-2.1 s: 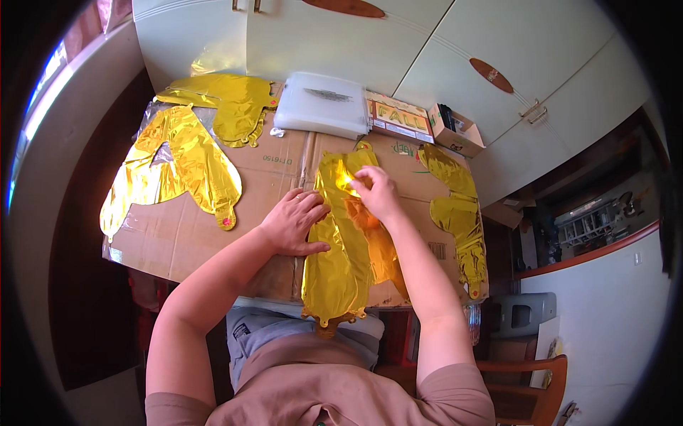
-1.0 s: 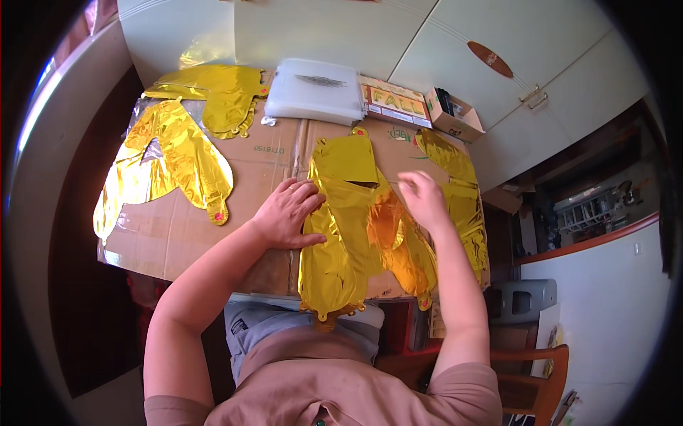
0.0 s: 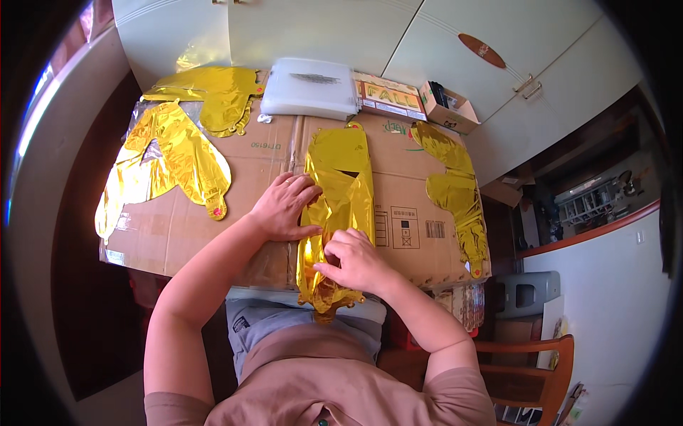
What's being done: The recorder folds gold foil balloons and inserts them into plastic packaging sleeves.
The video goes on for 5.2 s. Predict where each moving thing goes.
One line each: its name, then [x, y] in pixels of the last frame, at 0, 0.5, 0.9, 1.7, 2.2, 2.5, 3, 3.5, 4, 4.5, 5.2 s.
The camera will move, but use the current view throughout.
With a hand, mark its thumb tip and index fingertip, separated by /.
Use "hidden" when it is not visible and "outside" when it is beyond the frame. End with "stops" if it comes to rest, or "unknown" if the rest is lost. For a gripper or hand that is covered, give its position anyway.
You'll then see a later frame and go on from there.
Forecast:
left hand: [317, 229]/[319, 188] [316, 229]/[319, 188] [322, 228]/[320, 189] [323, 234]/[320, 187] [321, 234]/[319, 187] [321, 234]/[320, 187] [322, 234]/[320, 187] [329, 216]/[325, 187] [361, 192]/[365, 178] stops
right hand: [322, 263]/[335, 258] [359, 208]/[369, 177] [354, 213]/[361, 181] [346, 219]/[351, 185] [353, 214]/[360, 183] [353, 217]/[360, 186] [353, 230]/[363, 196] unknown

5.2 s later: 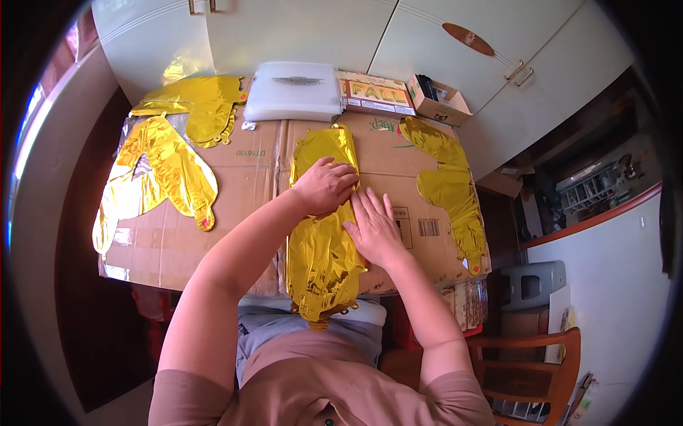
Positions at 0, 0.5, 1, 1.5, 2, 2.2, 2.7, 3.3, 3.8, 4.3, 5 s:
left hand: [351, 192]/[356, 178] [351, 192]/[356, 178] [351, 192]/[356, 178] [352, 180]/[352, 173] [349, 160]/[351, 154] [348, 153]/[351, 146] [351, 167]/[356, 155] [353, 164]/[353, 156] [357, 163]/[353, 147] [359, 168]/[353, 149] [359, 168]/[353, 150]
right hand: [346, 224]/[357, 194] [352, 281]/[360, 248] [347, 218]/[354, 198] stops

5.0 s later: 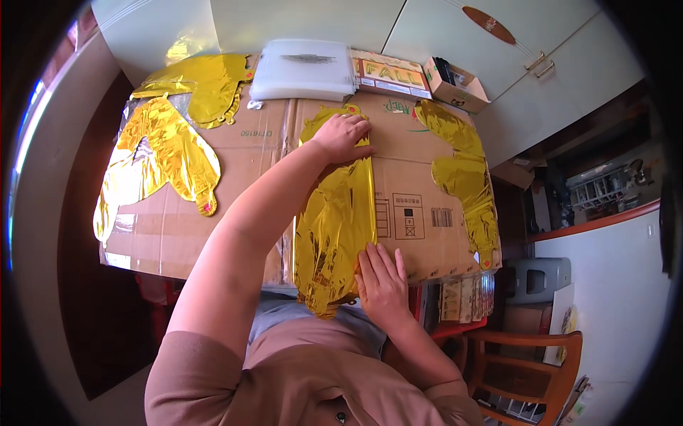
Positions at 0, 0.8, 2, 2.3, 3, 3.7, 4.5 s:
left hand: [371, 151]/[365, 131] [313, 263]/[328, 245] [298, 267]/[307, 254] [299, 274]/[307, 264] [293, 267]/[300, 260] [296, 254]/[298, 230] [296, 253]/[295, 223]
right hand: [357, 276]/[363, 252] [358, 277]/[362, 252] [372, 272]/[368, 253] [372, 262]/[366, 254] [373, 261]/[366, 254] [365, 256]/[374, 248] [363, 252]/[375, 248]

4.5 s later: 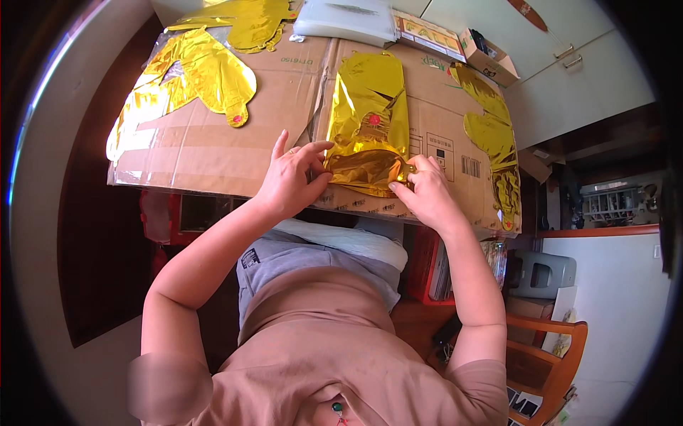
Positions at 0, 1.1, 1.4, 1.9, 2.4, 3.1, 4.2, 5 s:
gold foil letter balloon: [368, 127] [367, 146] [366, 145] [367, 144] [367, 145] [371, 129] stops
left hand: [325, 176]/[328, 144] [319, 198]/[335, 180] [320, 195]/[334, 183] [321, 192]/[328, 182] [318, 193]/[327, 185] [324, 182]/[316, 176] [327, 187]/[314, 184] [347, 212]/[366, 170]
right hand: [393, 186]/[405, 185] [400, 196]/[390, 185] [398, 195]/[390, 186] [396, 196]/[393, 188] [398, 196]/[394, 190] [391, 193]/[401, 185] [389, 197]/[406, 199] [389, 199]/[403, 200]

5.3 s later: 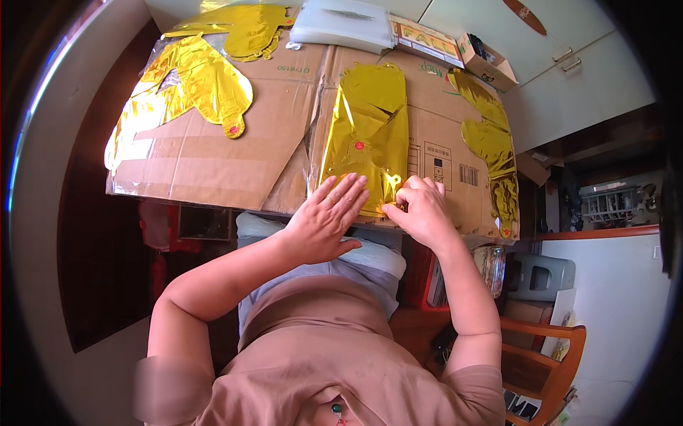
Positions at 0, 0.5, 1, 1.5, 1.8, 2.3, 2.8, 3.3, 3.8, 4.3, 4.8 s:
gold foil letter balloon: [367, 142] [367, 142] [368, 141] [369, 141] [370, 140] [371, 146] [373, 146] [375, 146] [374, 146] [375, 148] [380, 160]
left hand: [359, 245]/[368, 191] [351, 245]/[355, 189] [351, 245]/[355, 191] [344, 243]/[346, 188] [344, 243]/[346, 188] [324, 233]/[344, 200] [335, 237]/[353, 211] [329, 232]/[353, 208] [330, 232]/[353, 206] [331, 232]/[353, 208] [332, 225]/[352, 214]
right hand: [386, 210]/[401, 210] [387, 210]/[402, 212] [380, 200]/[387, 164] [376, 208]/[383, 171] [370, 224]/[374, 184] [378, 230]/[374, 209] [375, 232]/[376, 204] [413, 231]/[417, 205] [413, 205]/[420, 193] [394, 212]/[396, 223] [394, 232]/[389, 238]

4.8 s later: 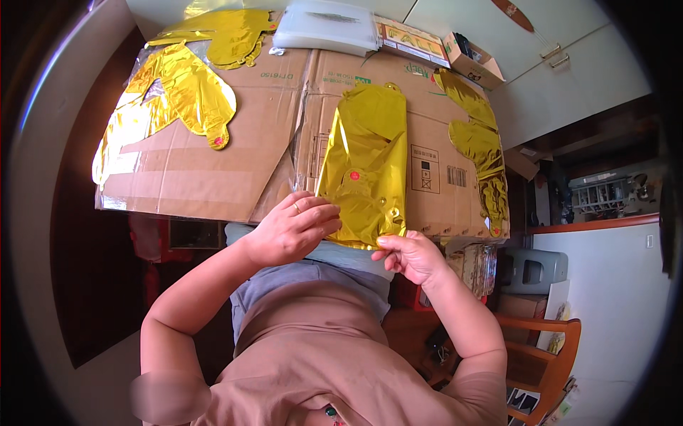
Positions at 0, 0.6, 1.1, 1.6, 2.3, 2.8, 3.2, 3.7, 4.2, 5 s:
left hand: [319, 233]/[339, 222] [316, 238]/[329, 231] [316, 237]/[330, 231] [317, 232]/[335, 225] [336, 197]/[328, 186] [337, 188]/[327, 180] [339, 191]/[335, 184] [332, 184]/[332, 179] [333, 182]/[326, 178] [352, 222]/[377, 173]
right hand: [382, 237]/[378, 244] [405, 262]/[415, 233] [387, 237]/[385, 224] [390, 235]/[388, 225] [392, 210]/[390, 207] [391, 217]/[394, 212] [390, 212]/[396, 210] stops

